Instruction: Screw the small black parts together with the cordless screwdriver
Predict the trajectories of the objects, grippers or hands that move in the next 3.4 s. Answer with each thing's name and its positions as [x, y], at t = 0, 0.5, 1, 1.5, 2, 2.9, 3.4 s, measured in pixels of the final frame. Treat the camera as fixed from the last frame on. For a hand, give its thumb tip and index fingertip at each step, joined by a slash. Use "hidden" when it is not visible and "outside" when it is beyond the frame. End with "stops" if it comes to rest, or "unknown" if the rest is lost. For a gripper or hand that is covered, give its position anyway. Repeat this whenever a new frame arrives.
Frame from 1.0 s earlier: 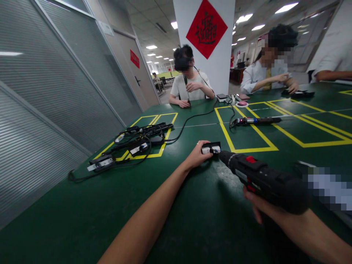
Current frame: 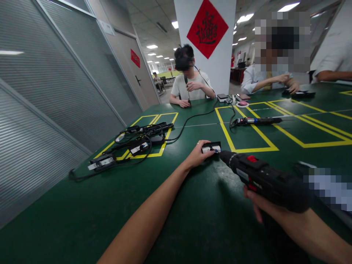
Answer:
black and red cordless screwdriver: [266, 180] [266, 179] [266, 179] [267, 179] [266, 188] [268, 183] [268, 183]
right hand: [248, 191]/[243, 193] [248, 192]/[244, 196] [248, 191]/[261, 217] [251, 189]/[250, 199] [248, 199]/[246, 199] [247, 192]/[246, 196] [246, 193]/[245, 196]

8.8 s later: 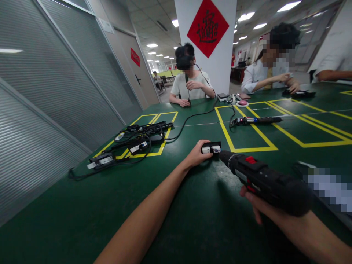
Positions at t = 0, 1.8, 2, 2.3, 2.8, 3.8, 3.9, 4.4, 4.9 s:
right hand: [248, 193]/[243, 192] [246, 192]/[243, 196] [248, 193]/[245, 195] [247, 194]/[245, 197] [248, 192]/[245, 197] [248, 192]/[256, 212] [247, 192]/[256, 214] [247, 192]/[245, 196] [247, 193]/[250, 203]

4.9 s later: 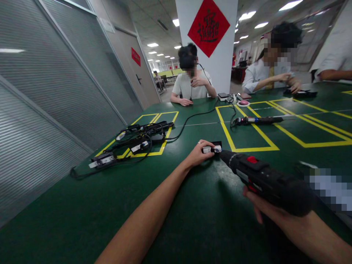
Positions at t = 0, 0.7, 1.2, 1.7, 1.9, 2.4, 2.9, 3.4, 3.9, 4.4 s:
right hand: [248, 193]/[250, 202] [248, 192]/[244, 195] [249, 193]/[244, 194] [249, 192]/[247, 195] [246, 191]/[247, 191] [246, 191]/[248, 191] [247, 191]/[247, 202] [249, 192]/[246, 198] unknown

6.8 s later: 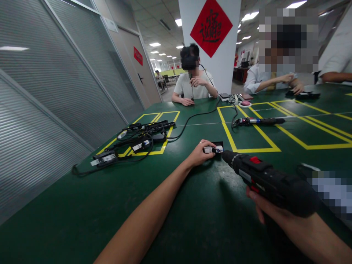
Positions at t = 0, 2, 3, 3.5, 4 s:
right hand: [250, 193]/[248, 195] [251, 193]/[247, 195] [251, 192]/[249, 184] [250, 192]/[250, 188] [251, 193]/[256, 210]

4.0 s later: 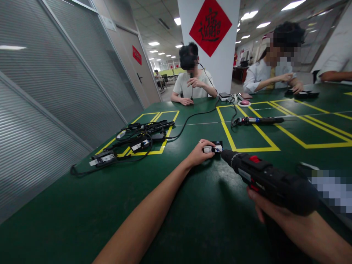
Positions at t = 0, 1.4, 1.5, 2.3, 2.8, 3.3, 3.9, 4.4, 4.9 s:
right hand: [250, 192]/[256, 209] [250, 191]/[248, 184] [250, 192]/[248, 183] [250, 192]/[249, 189] [250, 191]/[249, 186] [250, 192]/[249, 186] [250, 191]/[247, 176] [249, 190]/[248, 173] [249, 190]/[247, 180]

